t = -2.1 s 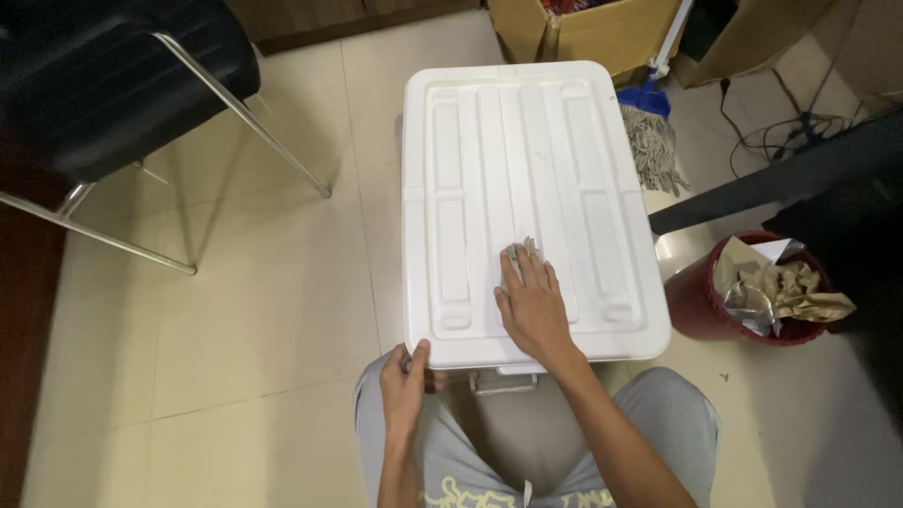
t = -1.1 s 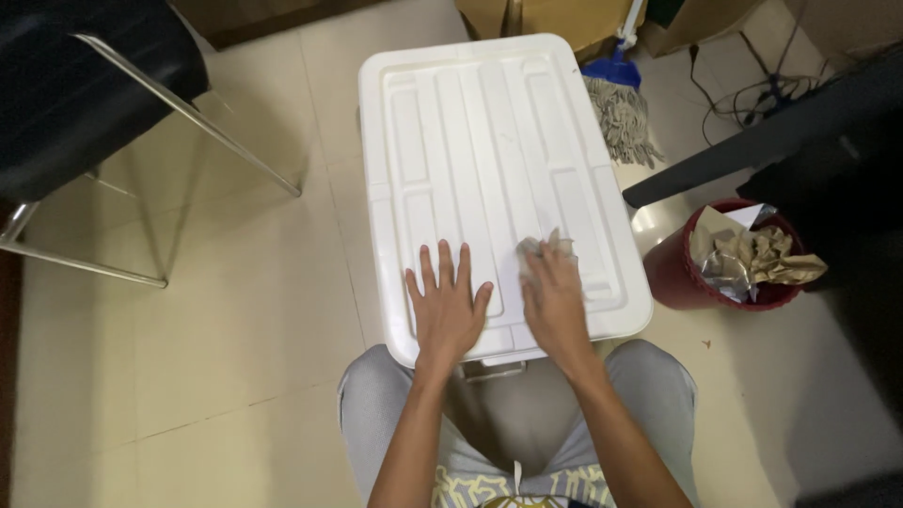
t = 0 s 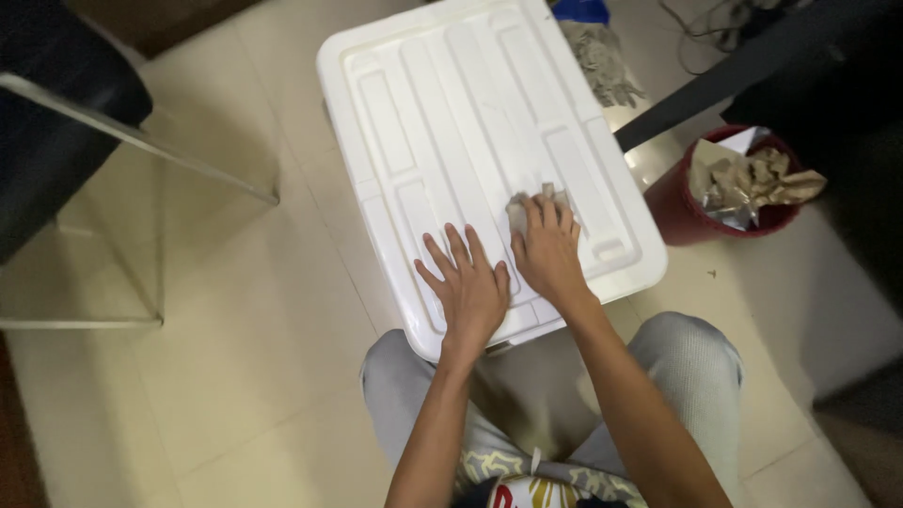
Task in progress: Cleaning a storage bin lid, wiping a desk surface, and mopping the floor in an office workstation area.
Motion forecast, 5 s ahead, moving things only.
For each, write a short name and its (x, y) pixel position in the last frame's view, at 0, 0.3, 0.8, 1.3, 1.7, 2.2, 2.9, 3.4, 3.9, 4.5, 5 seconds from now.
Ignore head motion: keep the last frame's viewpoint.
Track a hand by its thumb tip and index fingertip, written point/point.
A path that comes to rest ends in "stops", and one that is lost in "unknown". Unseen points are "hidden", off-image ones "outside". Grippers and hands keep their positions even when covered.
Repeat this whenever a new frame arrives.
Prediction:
white plastic storage bin lid: (483, 158) (484, 179) (489, 195) (488, 192) (491, 186) (491, 197) (486, 195) (483, 206) (481, 193) stops
gray cleaning cloth: (538, 207) (552, 258) (512, 146) (530, 206) (506, 138) (502, 137) (526, 217) (507, 169) (498, 152) (499, 174) (517, 195)
left hand: (503, 263)/(468, 226) (501, 218)/(483, 184) (501, 229)/(488, 190) (497, 234)/(487, 194) (498, 233)/(488, 194) (495, 226)/(490, 193) (482, 231)/(482, 197) (479, 242)/(483, 207) (478, 234)/(479, 198) stops
right hand: (515, 235)/(525, 196) (532, 285)/(541, 248) (511, 164)/(497, 143) (526, 226)/(512, 209) (511, 155)/(490, 141) (504, 149)/(486, 137) (520, 248)/(518, 225) (510, 191)/(496, 171) (504, 179)/(488, 158) (504, 195)/(491, 181) (519, 214)/(511, 199)

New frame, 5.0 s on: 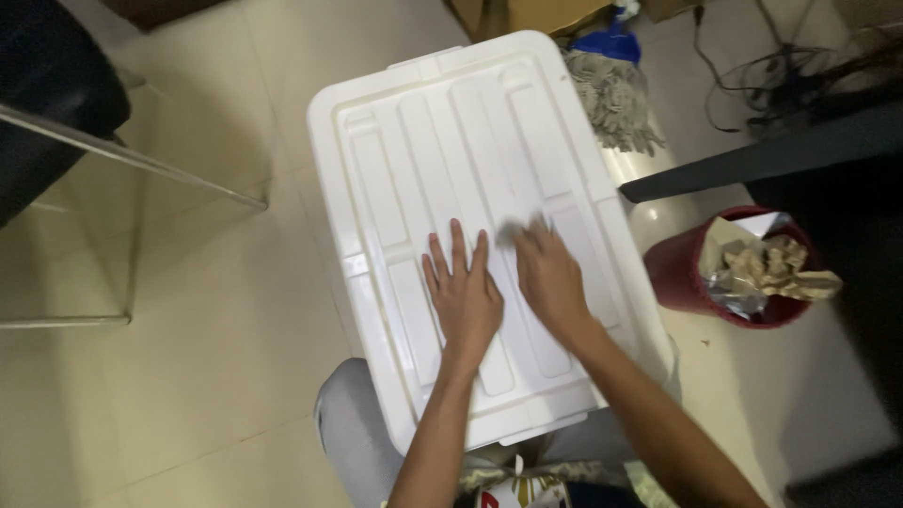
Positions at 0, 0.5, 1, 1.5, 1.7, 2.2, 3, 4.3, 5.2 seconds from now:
white plastic storage bin lid: (483, 233) (477, 230) (478, 227) (470, 230) (469, 227) (459, 236) (482, 228) (470, 228) (484, 223)
gray cleaning cloth: (523, 231) (502, 176) (514, 189) (488, 174) (460, 114) (500, 257) (482, 238) (455, 334) (365, 257)
left hand: (480, 270)/(482, 232) (478, 274)/(480, 235) (479, 269)/(479, 231) (472, 273)/(470, 233) (469, 272)/(468, 233) (460, 274)/(457, 240) (462, 271)/(445, 237) (380, 295)/(348, 263) (383, 298)/(343, 274)
right hand: (525, 251)/(517, 235) (505, 189)/(495, 176) (513, 199)/(507, 195) (492, 194)/(478, 182) (465, 133)/(450, 118) (502, 280)/(491, 265) (499, 258)/(492, 245) (462, 368)/(446, 352) (379, 288)/(357, 271)

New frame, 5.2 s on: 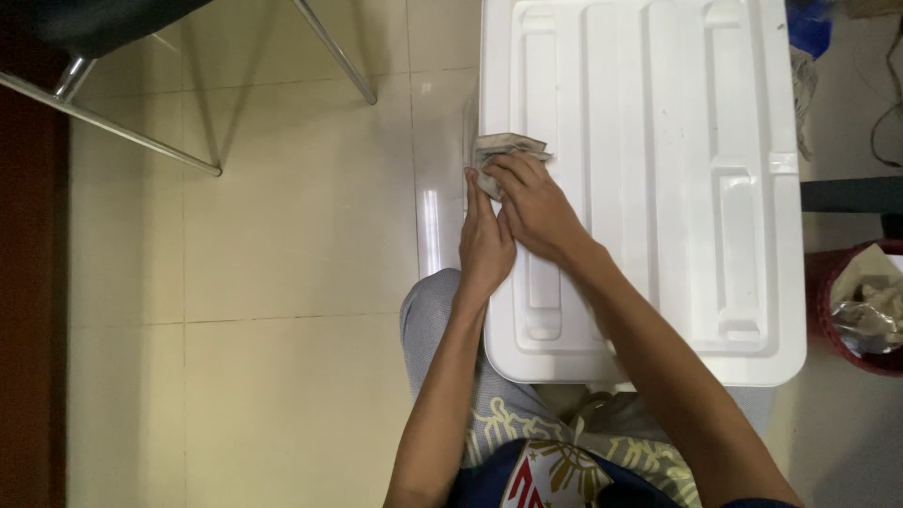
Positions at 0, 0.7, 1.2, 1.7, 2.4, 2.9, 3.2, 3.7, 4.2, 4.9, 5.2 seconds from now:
white plastic storage bin lid: (638, 162) (628, 163) (634, 163) (626, 160) (638, 168) (632, 196) (643, 184) (625, 179) (614, 185) (618, 191) (619, 179)
gray cleaning cloth: (506, 158) (529, 310) (527, 255) (512, 299) (515, 142) (512, 116) (501, 38) (482, 93) (490, 70) (483, 27) (469, 68)
left hand: (503, 206)/(472, 171) (490, 199)/(469, 166) (494, 198)/(474, 165) (489, 196)/(470, 161) (497, 206)/(477, 167) (518, 185)/(480, 130) (505, 165)/(475, 129) (490, 176)/(476, 125) (487, 191)/(489, 134) (487, 190)/(484, 131) (482, 185)/(481, 129)
right hand: (507, 193)/(492, 170) (524, 363)/(509, 323) (513, 287)/(515, 248) (510, 289)/(521, 281) (525, 123)/(526, 116) (503, 139)/(502, 116) (490, 63)/(489, 42) (482, 113)/(478, 103) (495, 89)/(482, 77) (476, 46)/(471, 32) (479, 93)/(471, 84)

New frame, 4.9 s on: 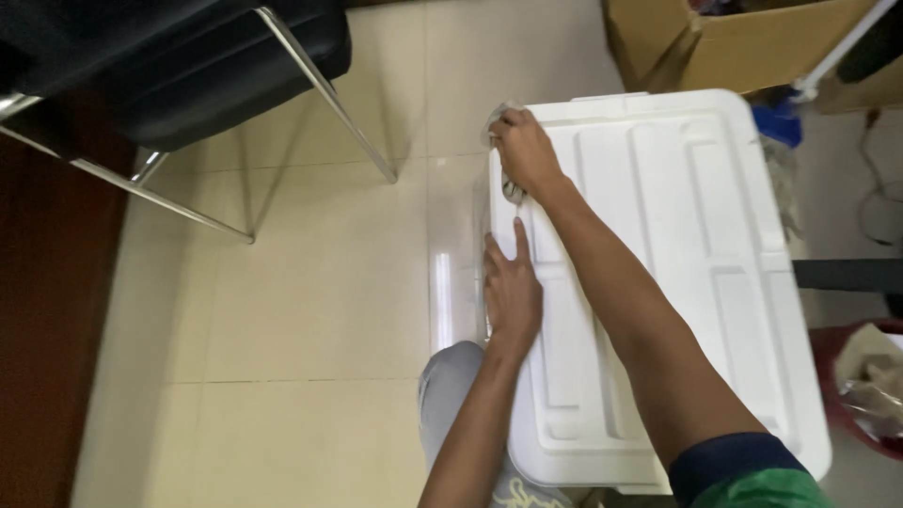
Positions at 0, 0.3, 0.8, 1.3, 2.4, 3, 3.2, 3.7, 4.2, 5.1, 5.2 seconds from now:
white plastic storage bin lid: (646, 275) (646, 264) (628, 275) (636, 269) (632, 287) (633, 287) (621, 302) (633, 296) (644, 288) (621, 289) (620, 282)
gray cleaning cloth: (504, 127) (494, 163) (531, 194) (518, 153) (577, 319) (564, 450) (645, 412) (615, 272) (604, 141) (641, 131) (647, 135)
left hand: (515, 275)/(511, 220) (510, 270)/(507, 218) (507, 273)/(502, 216) (508, 275)/(505, 218) (507, 279)/(507, 228) (497, 269)/(500, 235) (538, 295)/(534, 259) (571, 312)/(574, 272) (569, 316)/(578, 271) (558, 310)/(566, 267) (561, 308)/(568, 265)
right hand: (498, 143)/(493, 131) (503, 185)/(495, 177) (528, 215)/(524, 202) (530, 148)/(522, 127) (570, 326)/(570, 307) (560, 467)/(550, 447) (639, 447)/(635, 417) (593, 311)/(607, 272) (564, 173)/(597, 139) (643, 155)/(640, 138) (651, 165)/(646, 146)

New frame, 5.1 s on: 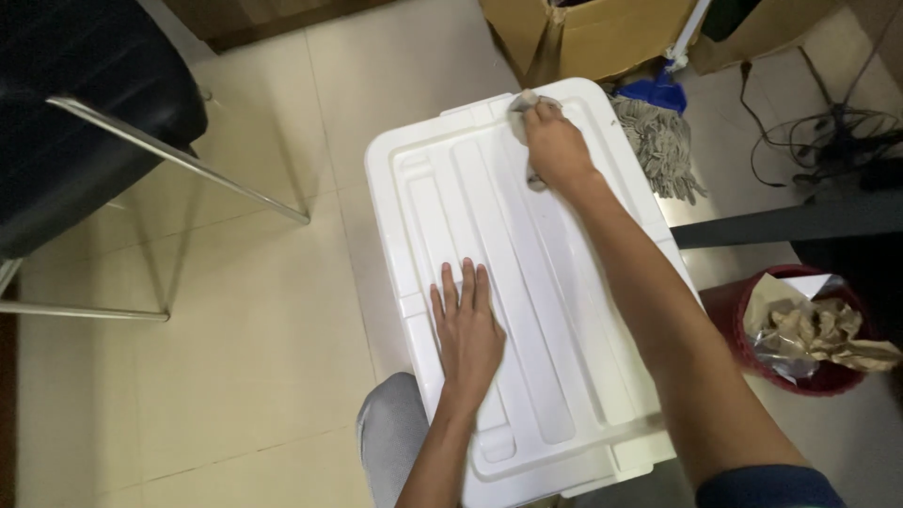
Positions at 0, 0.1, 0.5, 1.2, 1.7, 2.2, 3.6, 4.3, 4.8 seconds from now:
white plastic storage bin lid: (533, 279) (532, 273) (528, 280) (516, 285) (521, 283) (500, 284) (521, 262) (522, 277) (551, 235)
gray cleaning cloth: (532, 114) (537, 118) (593, 306) (539, 266) (517, 230) (635, 281) (632, 206) (691, 377) (707, 306)
left hand: (477, 313)/(477, 268) (480, 311)/(478, 266) (487, 306)/(473, 266) (517, 315)/(489, 269) (520, 312)/(492, 265) (565, 286)/(539, 246) (593, 271)/(573, 228) (600, 496)/(580, 412) (607, 412)/(627, 368)
right hand: (540, 138)/(533, 122) (547, 147)/(539, 129) (604, 333)/(593, 323) (552, 294)/(542, 275) (526, 263)/(515, 239) (634, 303)/(637, 282) (631, 212)/(635, 193) (685, 368)/(689, 342) (706, 289)/(695, 275)

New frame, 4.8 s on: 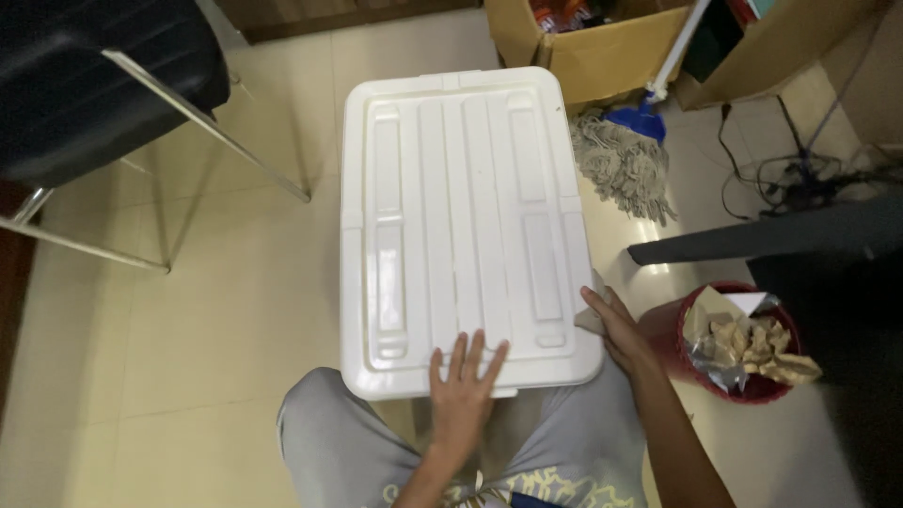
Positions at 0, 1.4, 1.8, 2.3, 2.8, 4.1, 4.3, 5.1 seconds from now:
white plastic storage bin lid: (466, 226) (420, 39) (420, 18) (418, 17) (399, 44) (380, 49) (380, 49) (363, 66)
clear plastic storage bin: (444, 406) (365, 136) (397, 103) (407, 106) (369, 123) stops
gray cleaning cloth: (593, 310) (463, 122) (466, 85) (474, 83) (510, 103) (497, 128) (488, 135) (491, 150)
left hand: (487, 389)/(504, 343) (425, 163)/(432, 124) (437, 137)/(440, 95) (462, 147)/(444, 90) (344, 135)/(309, 137) (312, 157)/(314, 165) (305, 150)/(307, 160) (297, 180)/(267, 184)
right hand: (588, 290)/(591, 286) (468, 147)/(466, 124) (466, 113)/(466, 90) (473, 112)/(469, 90) (497, 107)/(517, 102) (477, 139)/(505, 126) (469, 144)/(492, 134) (476, 151)/(499, 149)

